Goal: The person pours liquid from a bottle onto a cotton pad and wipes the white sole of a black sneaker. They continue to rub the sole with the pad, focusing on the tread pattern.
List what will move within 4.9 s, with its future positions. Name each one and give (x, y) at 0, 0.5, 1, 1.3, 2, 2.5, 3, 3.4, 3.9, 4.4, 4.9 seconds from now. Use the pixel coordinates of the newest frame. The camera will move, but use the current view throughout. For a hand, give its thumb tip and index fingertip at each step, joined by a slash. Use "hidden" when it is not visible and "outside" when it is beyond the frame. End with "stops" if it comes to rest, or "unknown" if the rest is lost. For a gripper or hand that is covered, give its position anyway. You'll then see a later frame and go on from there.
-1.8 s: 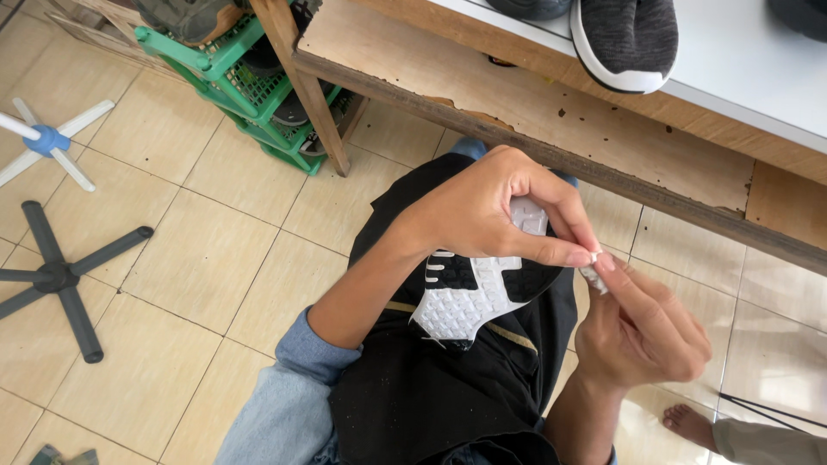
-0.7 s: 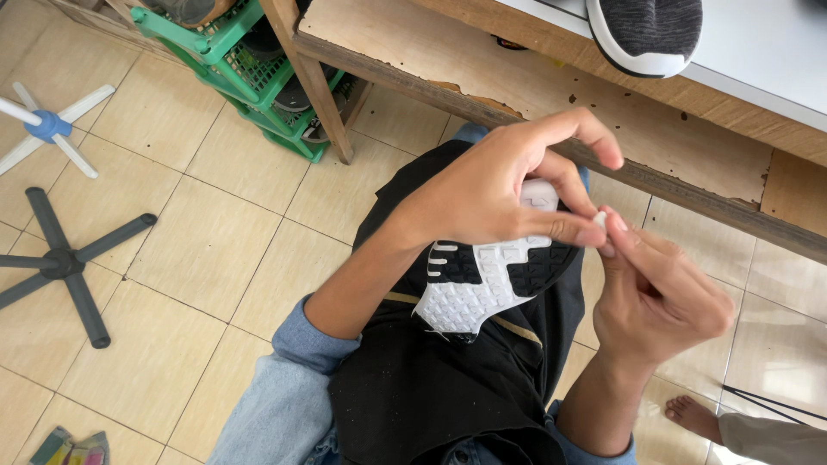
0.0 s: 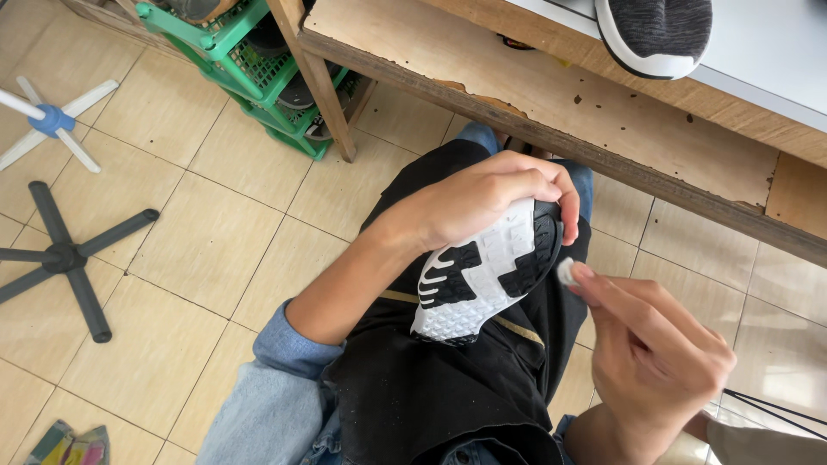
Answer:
black sneaker with white and black sole: (488, 261) (503, 278) (501, 278) (503, 275) (502, 276) (500, 274) (508, 274) (506, 272) (507, 271) (505, 270) (511, 276)
small white cotton pad: (566, 271) (565, 227) (559, 232) (559, 230) (559, 226) (562, 229) (564, 235) (567, 227) (560, 223) (592, 232) (564, 244)
left hand: (562, 196)/(572, 246) (589, 203)/(602, 254) (594, 176)/(595, 257) (598, 168)/(595, 256) (595, 167)/(593, 256) (594, 172)/(598, 258) (604, 167)/(608, 263) (596, 156)/(602, 258) (598, 153)/(596, 246) (587, 168)/(600, 254) (605, 162)/(607, 269)
right hand: (591, 277)/(585, 283) (594, 244)/(569, 250) (579, 249)/(562, 248) (590, 245)/(564, 248) (581, 240)/(565, 241) (588, 231)/(563, 247) (584, 237)/(570, 250) (587, 223)/(572, 242) (609, 234)/(559, 240) (607, 238)/(599, 248) (577, 247)/(562, 259)

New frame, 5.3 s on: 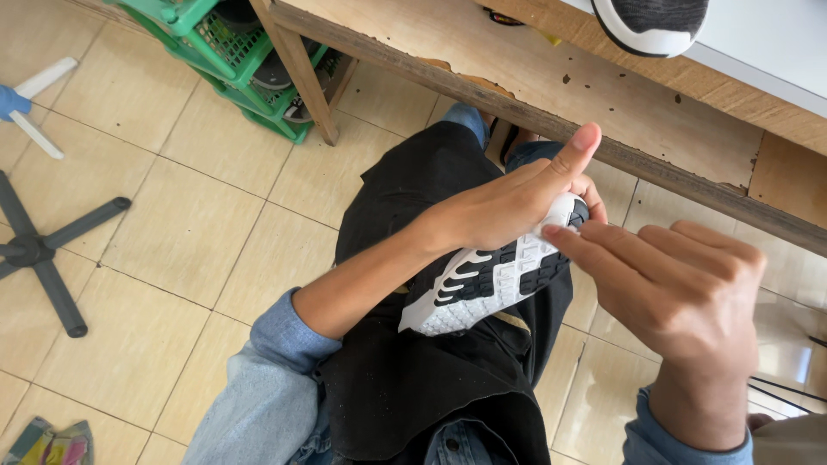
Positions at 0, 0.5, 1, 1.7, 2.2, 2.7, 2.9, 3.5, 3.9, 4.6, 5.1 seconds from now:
small white cotton pad: (549, 227) (520, 234) (536, 223) (558, 230) (558, 225) (553, 232) (558, 235) (562, 246) (549, 250) (520, 228) (512, 239)
left hand: (591, 139)/(594, 252) (574, 119)/(579, 238) (575, 127)/(584, 235) (578, 144)/(582, 245) (579, 146)/(580, 245) (571, 147)/(573, 249) (587, 155)/(581, 252) (614, 165)/(601, 267) (626, 167)/(601, 264) (586, 137)/(573, 229) (570, 132)/(574, 230)
right hand: (588, 219)/(554, 245) (556, 241)/(524, 251) (567, 212)/(534, 241) (597, 230)/(565, 244) (600, 236)/(569, 239) (592, 245)/(562, 246) (576, 247)/(566, 252) (578, 250)/(567, 263) (601, 239)/(558, 259) (558, 245)/(522, 246) (547, 252)/(518, 253)

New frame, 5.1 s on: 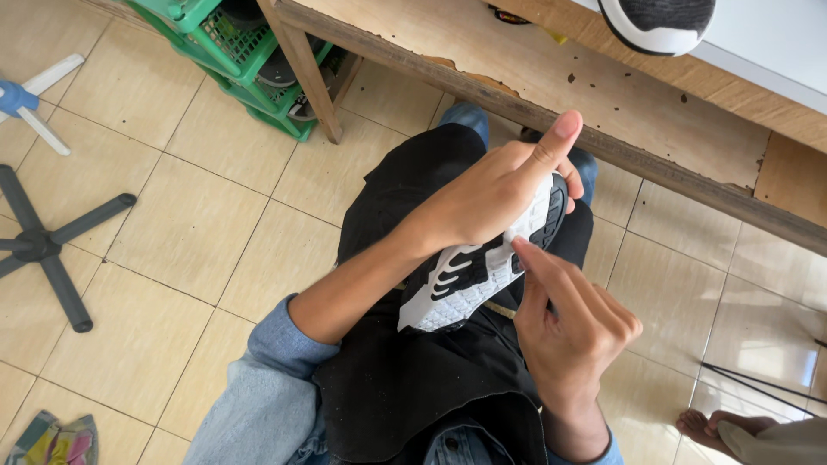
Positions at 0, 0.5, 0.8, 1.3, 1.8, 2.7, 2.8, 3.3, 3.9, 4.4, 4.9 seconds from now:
small white cotton pad: (513, 238) (514, 239) (522, 242) (538, 235) (534, 236) (517, 234) (513, 246) (516, 231) (522, 235) (528, 238) (537, 227)
left hand: (571, 131)/(575, 229) (572, 123)/(572, 226) (586, 138)/(582, 233) (587, 151)/(580, 239) (569, 157)/(572, 233) (545, 143)/(561, 226) (543, 140)/(558, 224) (544, 134)/(556, 219) (558, 138)/(564, 219) (564, 151)/(560, 226) (556, 140)/(562, 219)
right hand: (547, 250)/(519, 251) (552, 247)/(517, 256) (557, 250)/(534, 258) (586, 249)/(549, 245) (552, 248)/(540, 244) (552, 248)/(523, 249) (545, 253)/(521, 253) (546, 249)/(519, 250) (556, 253)/(527, 250) (563, 260)/(532, 251) (562, 242)/(551, 238)

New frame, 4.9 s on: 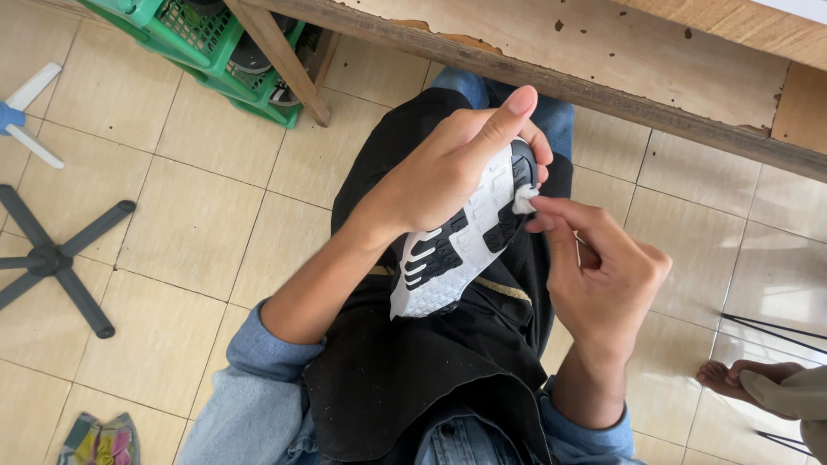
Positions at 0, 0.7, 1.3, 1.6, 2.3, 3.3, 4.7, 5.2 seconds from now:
black sneaker with white and black sole: (465, 232) (453, 232) (450, 230) (472, 233) (483, 238) (484, 241) (472, 236) (466, 228)
small white cotton pad: (525, 199) (508, 191) (499, 217) (516, 210) (517, 224) (507, 228) (498, 218) (492, 212)
left hand: (524, 100)/(547, 189) (515, 105)/(529, 184) (533, 126)/(542, 193) (555, 147)/(572, 195) (568, 150)/(583, 200) (570, 154)/(586, 200) (543, 135)/(561, 179) (526, 128)/(550, 168)
right hand: (553, 212)/(540, 210) (539, 208)/(520, 202) (532, 228)/(511, 226) (555, 204)/(527, 226) (565, 208)/(530, 230) (549, 215)/(516, 237) (539, 217)/(506, 233) (519, 228)/(499, 230)

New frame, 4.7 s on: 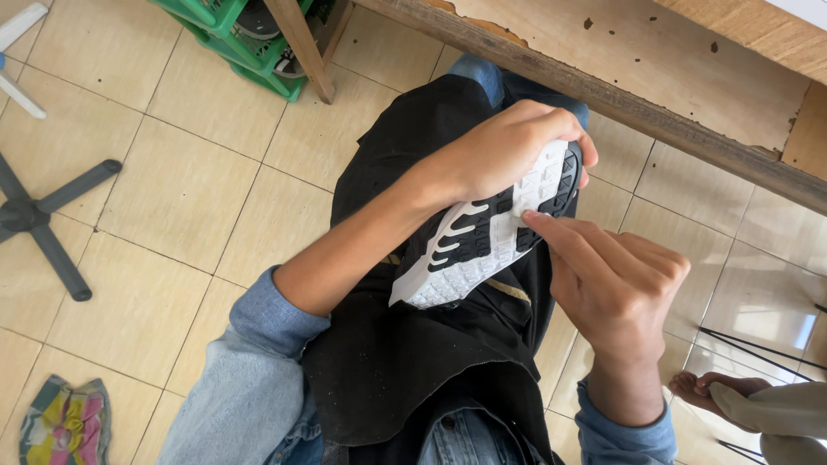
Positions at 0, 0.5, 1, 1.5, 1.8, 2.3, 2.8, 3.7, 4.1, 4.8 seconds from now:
black sneaker with white and black sole: (491, 229) (486, 220) (480, 222) (485, 235) (474, 234) (480, 226) (485, 228) (479, 230) (473, 225) (464, 218)
small white cotton pad: (522, 213) (515, 207) (506, 204) (508, 209) (582, 208) (593, 204) (616, 200) (611, 184) (599, 193) (598, 182)
left hand: (580, 131)/(592, 179) (564, 122)/(581, 167) (545, 124)/(572, 165) (553, 136)/(580, 181) (560, 150)/(585, 189) (613, 234)/(592, 213) (617, 226)/(602, 176) (614, 208)/(625, 199) (622, 213)/(611, 207) (605, 220)/(598, 186)
right hand: (565, 216)/(529, 229) (541, 226)/(521, 225) (541, 229)/(512, 222) (541, 219)/(517, 218) (587, 213)/(588, 212) (601, 219)/(600, 220) (612, 218)/(625, 212) (618, 190)/(629, 203) (556, 206)/(618, 197) (593, 189)/(625, 181)

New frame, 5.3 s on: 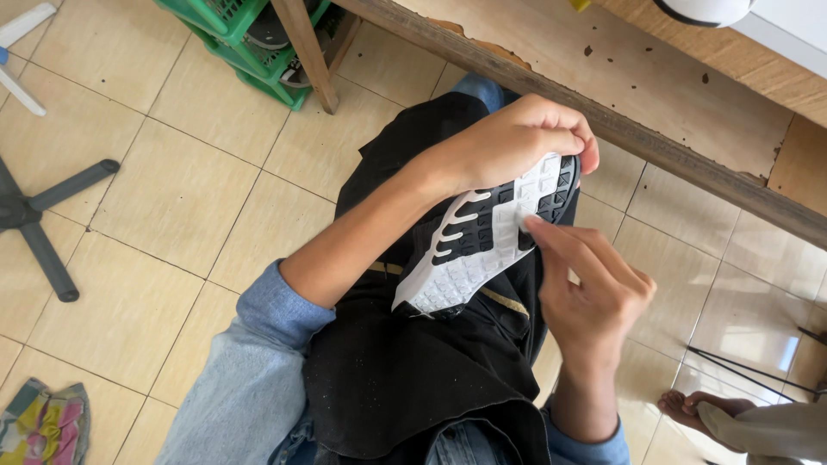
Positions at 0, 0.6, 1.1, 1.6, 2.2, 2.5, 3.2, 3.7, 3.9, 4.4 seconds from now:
left hand: (582, 149)/(588, 183) (574, 145)/(577, 179) (568, 143)/(575, 180) (573, 145)/(578, 181) (572, 147)/(579, 181) (568, 147)/(583, 167) (580, 165)/(597, 192) (589, 162)/(592, 195) (592, 164)/(596, 195) (574, 149)/(585, 177)
right hand: (546, 230)/(537, 230) (538, 231)/(520, 232) (543, 217)/(514, 230) (569, 211)/(536, 226) (547, 223)/(524, 234) (552, 222)/(523, 232) (561, 227)/(525, 236) (557, 210)/(520, 228) (557, 212)/(524, 232) (546, 224)/(515, 229)

